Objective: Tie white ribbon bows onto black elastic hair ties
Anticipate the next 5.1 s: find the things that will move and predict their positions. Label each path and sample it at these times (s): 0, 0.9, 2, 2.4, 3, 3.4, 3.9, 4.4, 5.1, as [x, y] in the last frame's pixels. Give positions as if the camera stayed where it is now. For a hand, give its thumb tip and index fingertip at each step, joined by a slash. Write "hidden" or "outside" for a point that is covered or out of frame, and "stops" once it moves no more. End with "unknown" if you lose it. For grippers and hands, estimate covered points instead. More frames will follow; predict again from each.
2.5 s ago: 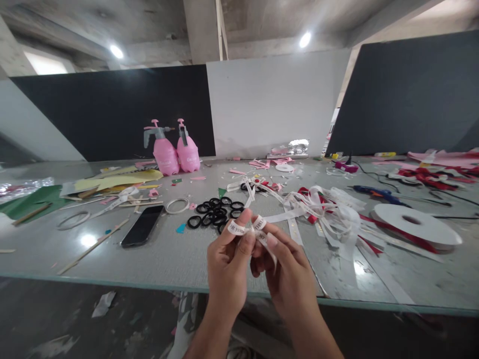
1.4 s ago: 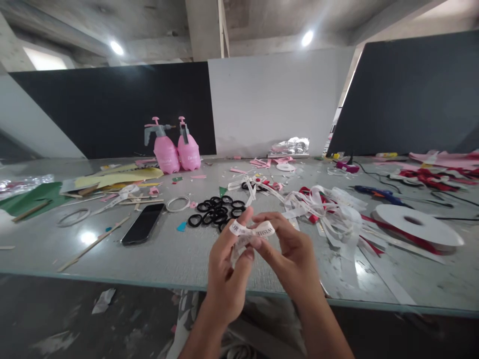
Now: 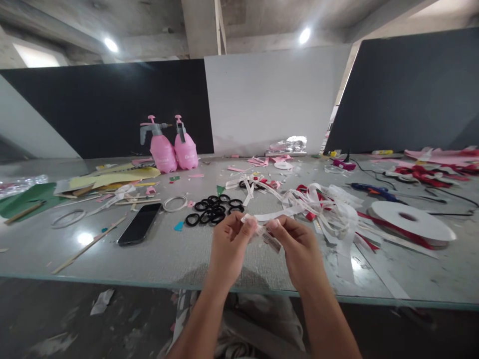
white printed ribbon bow: [260, 228] [249, 206] [258, 191] [254, 186] [244, 191] [247, 193] [247, 193] [245, 193] [246, 189]
blue hot glue gun: [372, 190] [372, 190] [372, 190] [359, 147] [261, 184] [265, 185] [263, 186] [264, 184] [268, 182]
left hand: [255, 219]/[256, 229] [249, 200]/[247, 206] [257, 186]/[258, 191] [252, 183]/[254, 187] [243, 187]/[246, 192] stops
right hand: [271, 221]/[270, 234] [344, 173]/[347, 177] unknown

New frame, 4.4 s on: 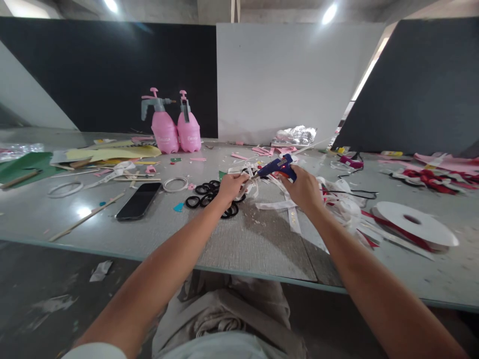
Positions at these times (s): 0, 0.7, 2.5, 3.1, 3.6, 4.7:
white printed ribbon bow: [249, 179] [251, 175] [244, 162] [227, 161] [244, 171] [251, 173]
blue hot glue gun: [277, 168] [278, 167] [308, 171] [320, 175] stops
black elastic hair tie: hidden hidden [239, 196] [238, 192] [251, 185] [253, 186]
left hand: [250, 175]/[250, 182] [249, 174]/[249, 180] [236, 154]/[238, 158] [221, 154]/[224, 159] [239, 166]/[239, 171] [251, 174]/[251, 179]
right hand: [282, 175]/[288, 166] [284, 174]/[288, 165] [300, 161]/[299, 161] [244, 190]/[241, 186] [254, 179]/[251, 176] [255, 179]/[256, 179]

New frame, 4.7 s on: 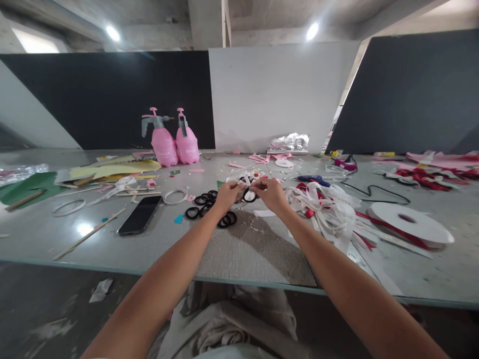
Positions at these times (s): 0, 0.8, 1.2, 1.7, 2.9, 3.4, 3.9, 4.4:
white printed ribbon bow: [246, 182] [248, 181] [248, 183] [247, 183] [249, 183] [249, 185] [272, 171] [248, 181]
black elastic hair tie: [249, 194] [248, 193] [249, 194] [248, 193] [249, 193] [251, 192] [274, 179] [247, 186]
left hand: [246, 184]/[247, 188] [251, 187]/[250, 186] [250, 188]/[251, 188] [248, 185]/[247, 190] [249, 184]/[248, 185] [247, 184]/[244, 190] [226, 172]/[230, 174] [225, 172]/[229, 177]
right hand: [251, 188]/[251, 188] [249, 187]/[252, 189] [250, 187]/[257, 194] [250, 186]/[253, 192] [250, 185]/[251, 190] [250, 188]/[255, 194] [270, 168]/[275, 173] [256, 178]/[258, 174]

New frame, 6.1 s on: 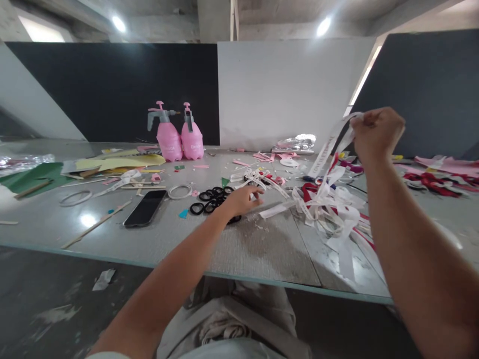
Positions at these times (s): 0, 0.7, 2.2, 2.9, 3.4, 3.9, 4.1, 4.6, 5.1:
white ribbon strip: hidden [390, 95] [266, 184] [270, 187] [272, 170] [280, 163] [270, 179] [267, 183] [263, 187]
left hand: [263, 201]/[264, 195] [293, 215]/[288, 202] [263, 173]/[262, 186] [267, 195]/[261, 196] [255, 178]/[249, 182] [246, 170]/[244, 178] [251, 171]/[255, 178] [265, 184]/[260, 190] [264, 188]/[260, 190]

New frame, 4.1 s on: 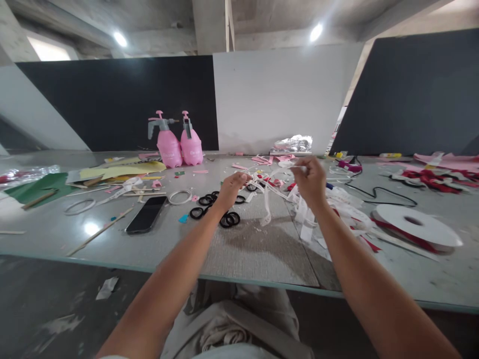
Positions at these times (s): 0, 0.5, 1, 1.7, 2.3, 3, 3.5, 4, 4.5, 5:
white ribbon strip: [266, 182] [263, 185] [259, 189] [263, 193] [258, 184] [262, 192] [260, 191] [256, 190] [252, 185] [260, 187]
left hand: [246, 175]/[252, 181] [260, 186]/[256, 192] [260, 190]/[257, 192] [263, 194]/[256, 206] [256, 179]/[253, 191] [259, 182]/[253, 196] [260, 185]/[258, 190] [258, 185]/[255, 191] [247, 177]/[245, 177] [259, 181]/[258, 191]
right hand: [294, 168]/[297, 167] [270, 186]/[266, 180] [262, 187]/[263, 188] [269, 175]/[272, 180] [262, 181]/[265, 189] [262, 183]/[265, 191] [260, 182]/[260, 189] [258, 185]/[262, 192] [264, 187]/[260, 188] [267, 186]/[262, 187]

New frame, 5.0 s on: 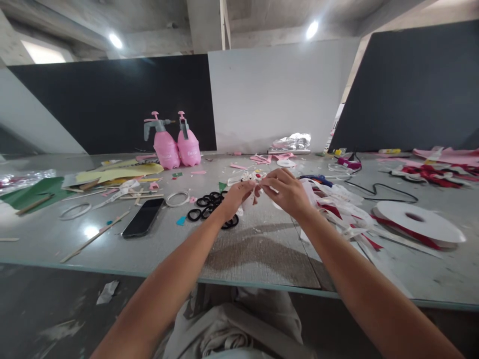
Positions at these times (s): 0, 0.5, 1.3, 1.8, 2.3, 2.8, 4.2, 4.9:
left hand: [256, 181]/[256, 191] [256, 184]/[256, 186] [258, 186]/[256, 189] [259, 188]/[257, 191] [259, 190]/[258, 193] [258, 187]/[258, 189] [257, 188]/[258, 187] [257, 192]/[260, 190]

